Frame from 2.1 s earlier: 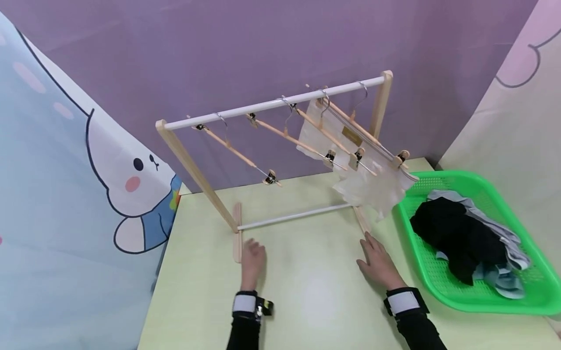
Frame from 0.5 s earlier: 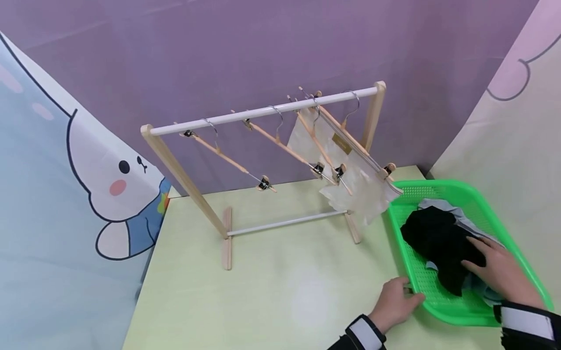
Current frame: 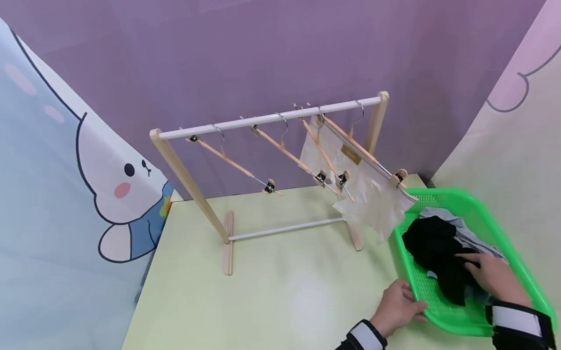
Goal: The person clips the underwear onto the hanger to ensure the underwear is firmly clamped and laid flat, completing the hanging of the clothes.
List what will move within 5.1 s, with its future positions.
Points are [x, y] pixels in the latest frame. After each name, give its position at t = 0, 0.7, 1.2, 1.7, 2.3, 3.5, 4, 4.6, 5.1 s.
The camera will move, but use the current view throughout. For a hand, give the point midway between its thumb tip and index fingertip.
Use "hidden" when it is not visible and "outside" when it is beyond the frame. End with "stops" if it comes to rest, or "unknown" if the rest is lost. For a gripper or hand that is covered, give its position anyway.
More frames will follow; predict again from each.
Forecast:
black underwear: [441, 255] [483, 237] [409, 255] [356, 263] [355, 263] [341, 255] [327, 263] [313, 270] [300, 294]
left hand: [420, 298] [423, 300] [420, 298] [417, 311] [364, 307] [312, 271] [292, 274] [260, 272] [238, 260]
right hand: [462, 259] [507, 217] [423, 236] [369, 250] [369, 253] [333, 272] [334, 282] [355, 282] [353, 254]

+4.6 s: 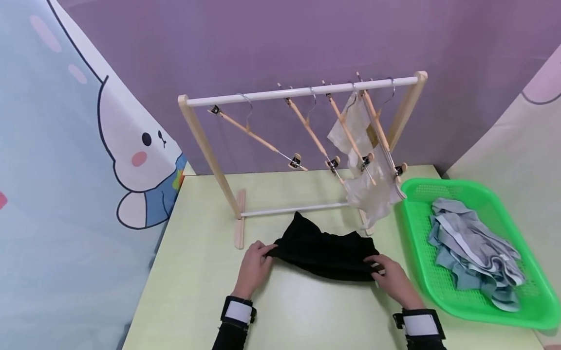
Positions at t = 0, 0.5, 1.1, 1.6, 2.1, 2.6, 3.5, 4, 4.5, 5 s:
black underwear: [326, 252] [318, 272] [307, 261] stops
wooden clip hanger: [347, 129] [347, 129] [347, 129] [347, 129] [347, 129] [347, 129] [347, 129] [339, 132] [352, 141] [327, 193]
left hand: [272, 251] [256, 236] [280, 253] [247, 212] [221, 176] [227, 182] stops
right hand: [367, 265] [369, 238] [336, 251] [335, 258] [335, 257] [333, 239] [358, 165] [363, 159] [375, 175] [353, 215]

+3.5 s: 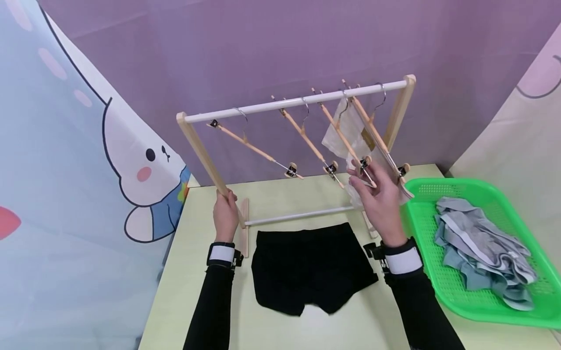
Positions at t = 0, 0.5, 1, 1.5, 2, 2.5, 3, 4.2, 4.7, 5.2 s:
black underwear: [309, 268] [309, 268] [309, 268] [309, 268] [309, 268] [309, 268] [309, 268] [321, 267] stops
wooden clip hanger: [341, 134] [336, 137] [348, 145] [329, 197] [303, 229] [310, 226] [309, 225] [301, 226] stops
left hand: [230, 192] [229, 193] [229, 192] [229, 193] [230, 193] [229, 193] [236, 215] [341, 217] [341, 213] [340, 208]
right hand: [355, 168] [360, 163] [373, 177] [354, 218] [331, 235] [338, 231] [338, 230] [346, 232] [344, 234] [340, 231]

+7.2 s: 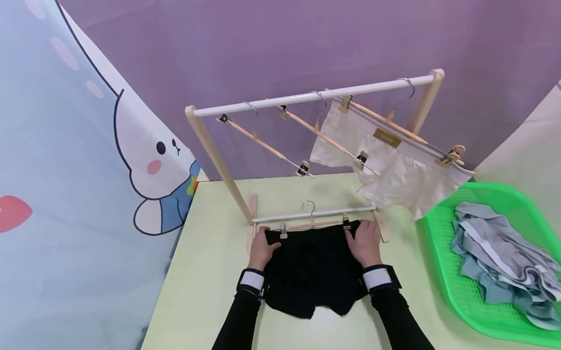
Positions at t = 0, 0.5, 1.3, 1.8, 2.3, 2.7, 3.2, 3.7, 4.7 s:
black underwear: [314, 270] [307, 273] [304, 273] [307, 275] [311, 276] [313, 277] [310, 280] [309, 280] [321, 281]
wooden clip hanger: [313, 226] [317, 225] [315, 225] [317, 228] [324, 230] [327, 232] [324, 233] [324, 237] [318, 237]
right hand: [351, 226] [289, 225] [281, 225] [282, 235] [281, 234] [282, 234] [277, 228] [277, 233] [348, 244]

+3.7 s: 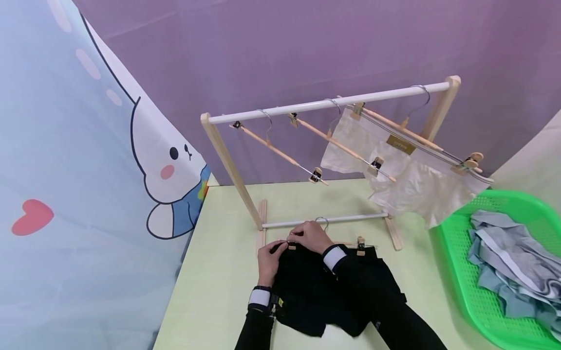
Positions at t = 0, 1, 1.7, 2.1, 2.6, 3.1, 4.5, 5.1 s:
black underwear: [319, 287] [331, 288] [331, 289] [331, 290] [344, 263] [377, 204] [364, 174] [383, 177]
wooden clip hanger: [335, 243] [328, 243] [330, 242] [332, 244] [348, 222] [377, 179] [381, 141] [386, 136]
left hand: [286, 242] [289, 245] [245, 199] stops
right hand: [287, 239] [359, 250] [361, 252] [363, 251] [385, 233] [423, 204] [413, 172] [404, 249]

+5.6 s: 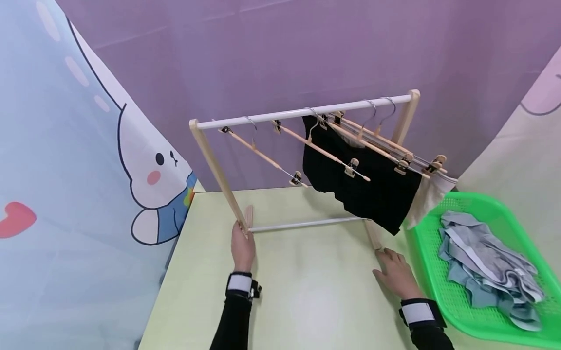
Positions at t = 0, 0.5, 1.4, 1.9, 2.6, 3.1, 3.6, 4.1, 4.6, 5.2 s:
light gray underwear: [488, 256] [488, 256] hidden hidden [486, 228] [457, 250] [385, 284] [409, 301] [403, 301] [403, 299]
left hand: [244, 226] [308, 262] [425, 294] [439, 301] [441, 303] [433, 305] [370, 302] [354, 284] [329, 285] [333, 290]
right hand: [374, 262] [390, 250] unknown

